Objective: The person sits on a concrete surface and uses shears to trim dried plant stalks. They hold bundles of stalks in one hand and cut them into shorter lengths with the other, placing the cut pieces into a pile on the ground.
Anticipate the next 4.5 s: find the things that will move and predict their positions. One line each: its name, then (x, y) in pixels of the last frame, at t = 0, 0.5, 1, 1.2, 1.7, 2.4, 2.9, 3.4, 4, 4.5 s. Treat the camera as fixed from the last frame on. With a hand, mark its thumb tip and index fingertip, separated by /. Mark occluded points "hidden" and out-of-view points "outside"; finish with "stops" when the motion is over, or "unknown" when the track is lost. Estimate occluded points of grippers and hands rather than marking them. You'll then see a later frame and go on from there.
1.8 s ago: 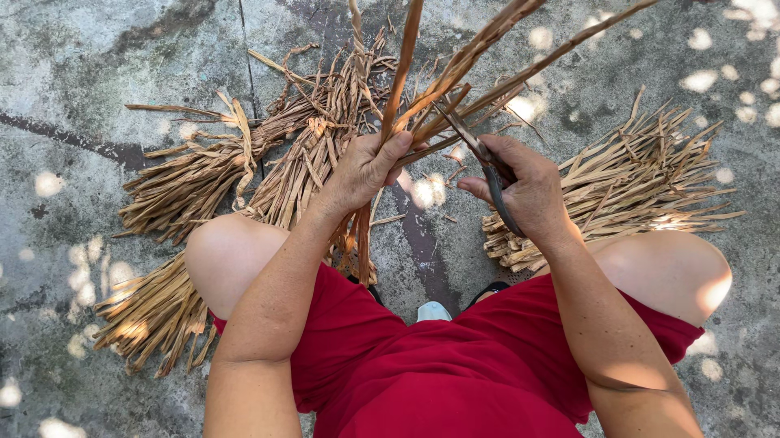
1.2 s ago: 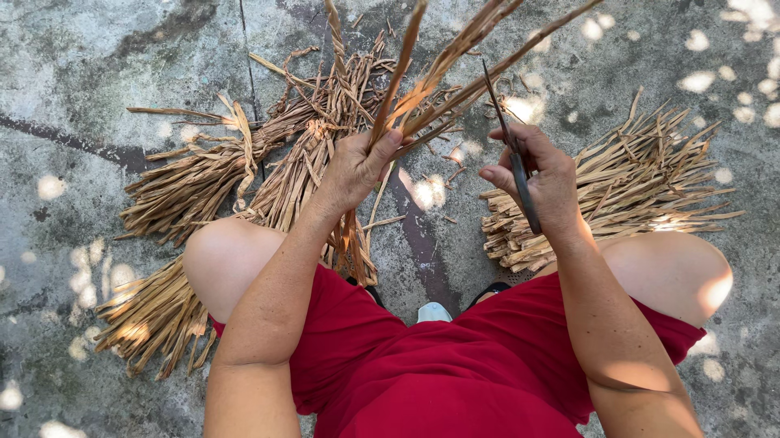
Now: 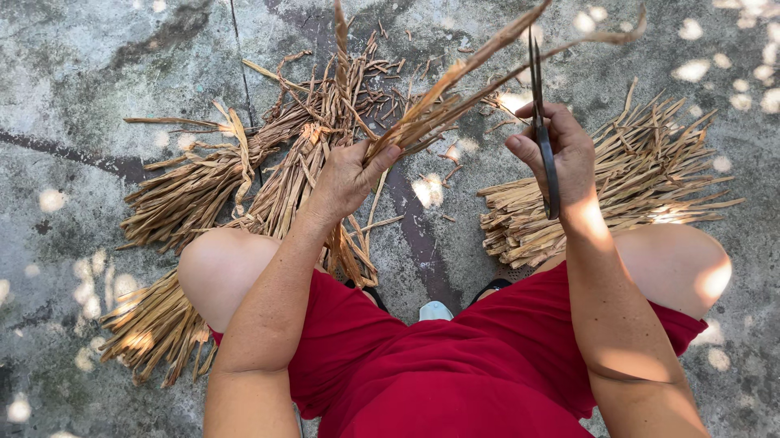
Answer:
dark metal shears: (540, 124) (523, 135) (586, 109) (561, 113) (561, 117) (565, 111) (553, 119) (571, 113) (520, 129) (437, 197)
bunch of dried stalks: (380, 146) (384, 157) (366, 144) (357, 140) (362, 153) (355, 152) (368, 168) (353, 153) (353, 141) (392, 167)
left hand: (395, 151)/(387, 161) (401, 161)/(390, 168) (379, 146)/(375, 161) (369, 145)/(371, 157) (375, 157)/(371, 173) (368, 154)/(373, 163) (382, 171)/(387, 180) (367, 151)/(382, 159) (359, 131)/(389, 146) (341, 88)/(398, 96)
right hand: (508, 140)/(522, 113) (492, 153)/(504, 126) (546, 125)/(558, 103) (528, 129)/(540, 108) (523, 129)/(545, 101) (532, 124)/(543, 110) (527, 136)/(528, 109) (549, 119)/(546, 104) (504, 144)/(500, 117) (405, 219)/(412, 166)

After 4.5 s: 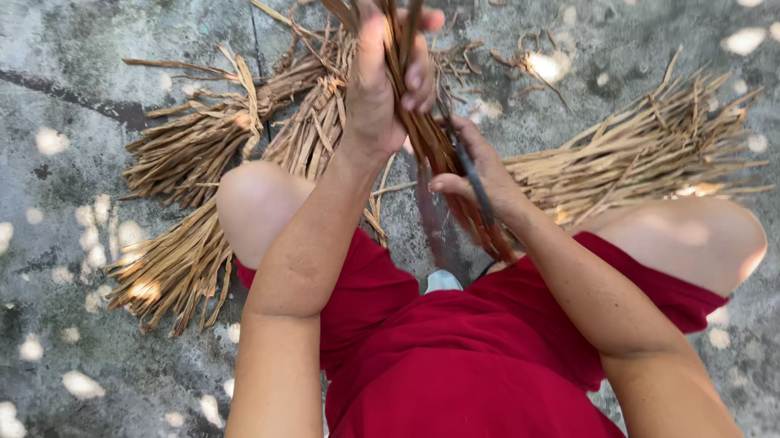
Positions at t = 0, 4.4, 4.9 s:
dark metal shears: (464, 158) (704, 131) (687, 112)
bunch of dried stalks with curled tips: hidden (358, 126) (303, 131)
left hand: (373, 21)/(437, 36) (367, 157)/(355, 149) (311, 117)/(296, 94)
right hand: (428, 181)/(439, 123) (737, 92)/(718, 93) (717, 82)/(694, 86)

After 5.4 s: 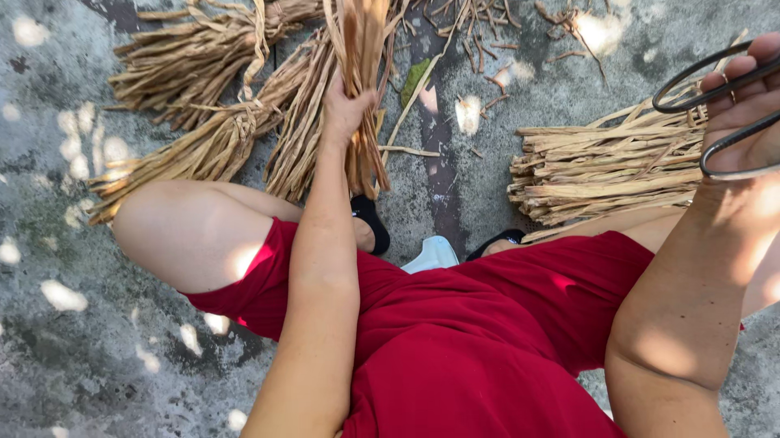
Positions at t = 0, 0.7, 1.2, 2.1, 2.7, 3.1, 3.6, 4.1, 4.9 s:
dark metal shears: (743, 97) (738, 95) (728, 86) (616, 68) (536, 85) (561, 74) (539, 94) (485, 141) (493, 184)
bunch of dried stalks with curled tips: (360, 67) (323, 64) (328, 62) (371, 55) outside outside outside outside (455, 4)
left hand: (373, 92)/(360, 65) (345, 71)/(334, 63) (343, 90)/(329, 77) (391, 47)/(393, 41) outside outside outside outside outside
right hand: outside/(761, 76) outside/(752, 65) (762, 67)/(752, 46) (587, 71)/(594, 54) (499, 109)/(510, 79) (520, 99)/(537, 73) (497, 104)/(520, 70) (452, 166)/(463, 138) (460, 199)/(464, 183)

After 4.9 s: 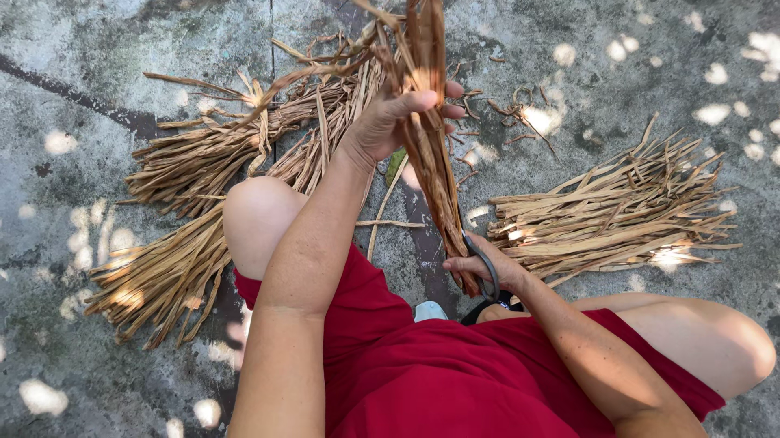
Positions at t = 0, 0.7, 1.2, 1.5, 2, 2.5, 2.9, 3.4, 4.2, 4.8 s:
dark metal shears: (473, 249) (637, 154) (601, 133) (692, 138) (691, 157) (594, 149) (528, 152) (470, 196) (493, 190) (573, 146)
bunch of dried stalks with curled tips: (423, 116) (460, 148) (473, 169) (463, 156) (460, 159) (440, 139) (501, 164) (465, 135) (399, 98) (403, 113)
left hand: (431, 97)/(451, 74) (477, 174)/(485, 150) (471, 200)/(483, 168) (467, 182)/(476, 150) (470, 180)/(475, 161) (470, 142)/(468, 133) (500, 205)/(492, 185) (487, 111)/(493, 111) (427, 74)/(436, 78) (438, 123)/(446, 122)
right hand: (445, 264)/(448, 250) (585, 150)/(621, 136) (580, 135)/(609, 119) (653, 127)/(677, 121) (664, 142)/(677, 141) (574, 135)/(575, 142) (497, 153)/(522, 139) (443, 192)/(464, 175) (463, 184)/(475, 163) (539, 158)/(553, 131)

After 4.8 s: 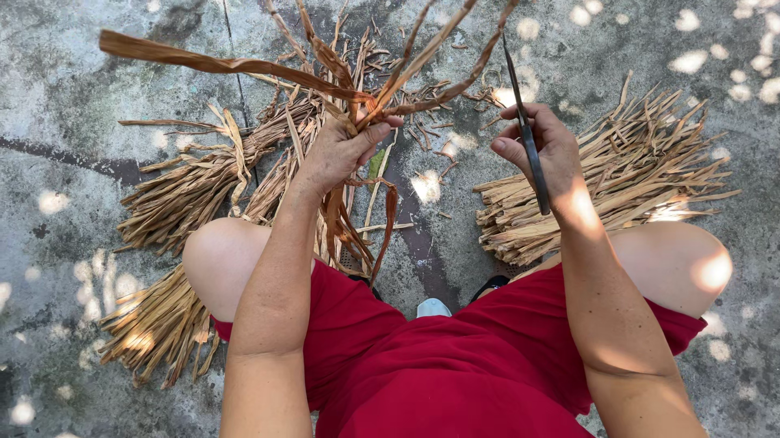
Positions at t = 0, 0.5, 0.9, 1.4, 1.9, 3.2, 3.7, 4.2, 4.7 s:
dark metal shears: (525, 128) (527, 132) (532, 136) (496, 152) (489, 156) (542, 113) (550, 115) (523, 143) (527, 140)
bunch of dried stalks with curled tips: (356, 124) (355, 124) (358, 125) (379, 137) (389, 145) (366, 140) (367, 142) (387, 151) (390, 156)
left hand: (390, 128)/(400, 125) (385, 128)/(395, 125) (383, 126)/(387, 119) (394, 144)/(395, 131) (405, 154)/(408, 147) (389, 150)/(389, 147) (390, 153)/(389, 140) (396, 164)/(397, 161) (403, 167)/(398, 158)
right hand: (494, 144)/(505, 115) (496, 147)/(507, 129) (498, 152)/(506, 131) (473, 175)/(489, 148) (465, 183)/(484, 150) (519, 124)/(522, 121) (523, 120)/(530, 115) (489, 161)/(504, 123) (495, 159)/(507, 133)

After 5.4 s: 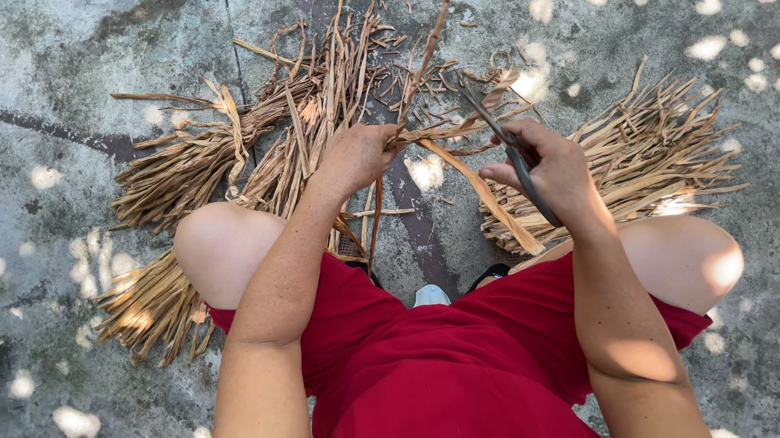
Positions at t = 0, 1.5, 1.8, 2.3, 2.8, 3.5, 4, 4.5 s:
dark metal shears: (508, 144) (514, 131) (533, 118) (555, 108) (507, 124) (579, 112) hidden hidden
bunch of dried stalks with curled tips: (392, 139) (371, 118) (380, 130) (378, 129) (357, 108) (539, 127) (669, 191) (599, 199)
left hand: (402, 148)/(398, 141) (388, 127)/(378, 138) (399, 141)/(391, 140) (403, 142)/(388, 149) (381, 77)/(401, 92) (508, 171)/(508, 104) (606, 221)/(610, 190) (546, 238)/(565, 210)
right hand: (484, 174)/(501, 142) (479, 154)/(509, 111) (495, 134)/(518, 113) (520, 114)/(538, 105) (473, 143)/(487, 112) (560, 87)/(563, 82) unknown

